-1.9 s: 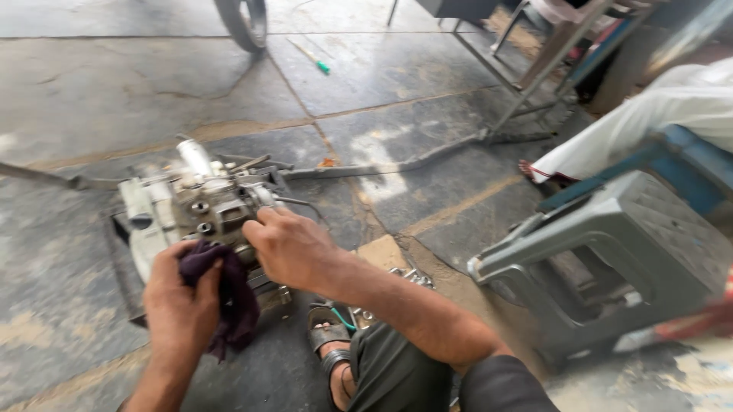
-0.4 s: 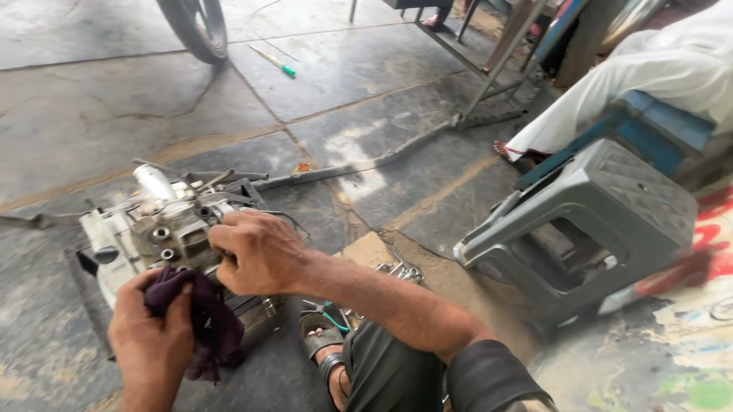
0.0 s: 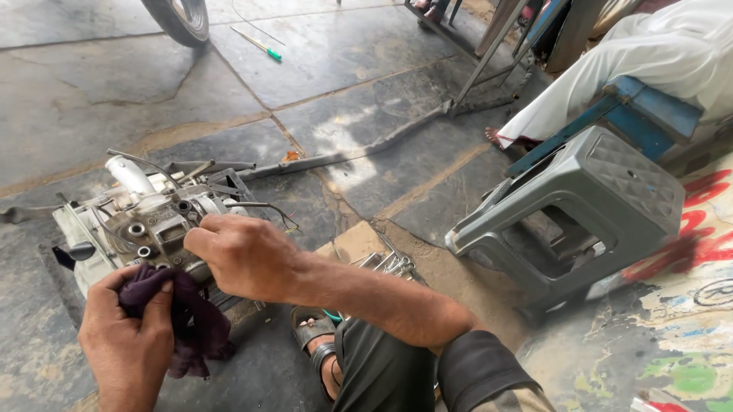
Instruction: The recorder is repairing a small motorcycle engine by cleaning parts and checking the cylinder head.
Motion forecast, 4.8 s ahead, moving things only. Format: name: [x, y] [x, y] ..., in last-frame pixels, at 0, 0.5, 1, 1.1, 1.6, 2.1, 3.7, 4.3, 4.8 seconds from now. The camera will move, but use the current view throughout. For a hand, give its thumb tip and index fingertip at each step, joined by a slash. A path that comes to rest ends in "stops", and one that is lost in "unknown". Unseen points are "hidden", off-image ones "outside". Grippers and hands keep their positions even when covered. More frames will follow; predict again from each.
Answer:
purple cloth rag: [183, 317] [177, 317] [189, 292] [199, 258] [225, 314] [235, 322] [107, 394] [61, 383] [20, 374]
long metal engine bolt: hidden [197, 263] [248, 221] [259, 213] [254, 224] [177, 269] hidden [378, 235] [374, 237]
left hand: [169, 279]/[140, 275] [169, 284]/[139, 268] [193, 274]/[171, 256] [215, 273]/[211, 249] [211, 262]/[209, 244] [213, 290]/[214, 267] [36, 384]/[67, 373] unknown
right hand: [208, 246]/[203, 250] [213, 257]/[200, 243] [311, 186]/[321, 169] [319, 176]/[325, 161] [284, 188]/[290, 175] [183, 268]/[172, 257] unknown

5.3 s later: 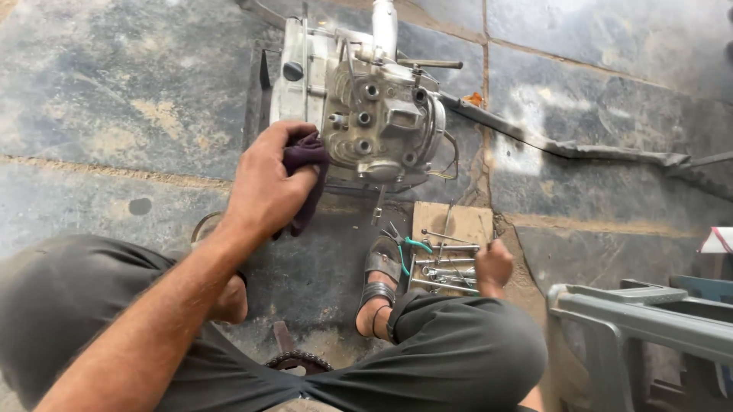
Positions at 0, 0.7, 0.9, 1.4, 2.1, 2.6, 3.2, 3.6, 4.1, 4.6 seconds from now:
purple cloth rag: [306, 177] [247, 209] [238, 218] [252, 232] [264, 239] [265, 237] [265, 237] [264, 241] [264, 236] [253, 232]
long metal engine bolt: [483, 232] [503, 238] stops
left hand: [310, 165]/[308, 132] [350, 171]/[328, 126] [352, 169]/[327, 127] [353, 193]/[305, 147] [370, 217]/[320, 149] [375, 216]/[321, 145] [373, 219]/[326, 145] [371, 219]/[324, 145] [368, 220]/[327, 143] [361, 197]/[334, 142]
right hand: [487, 245]/[489, 248] [513, 180]/[519, 173] [467, 146]/[496, 92] [383, 192]/[421, 78] [381, 181]/[411, 98] [382, 178]/[415, 95] [386, 176]/[418, 99] [384, 178]/[417, 99] [388, 173]/[422, 94] [492, 142]/[503, 93]

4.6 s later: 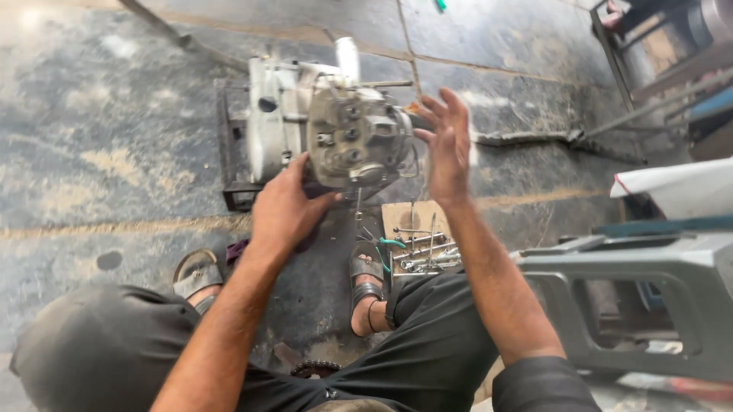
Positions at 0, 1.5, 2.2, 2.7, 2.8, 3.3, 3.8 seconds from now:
purple cloth rag: [240, 252] [320, 214] [324, 210] [323, 212] [322, 215] [320, 219] [329, 224]
left hand: [338, 199]/[303, 154] [331, 186]/[311, 144] [334, 186]/[322, 146] [332, 185]/[313, 141] [331, 186]/[313, 143] [327, 183]/[310, 149] [323, 209]/[285, 175]
right hand: [445, 130]/[442, 91] [393, 123]/[380, 124] [389, 120]/[380, 123] [390, 118]/[381, 120] [391, 119]/[381, 122] [409, 134]/[412, 133] [416, 154]/[424, 140]

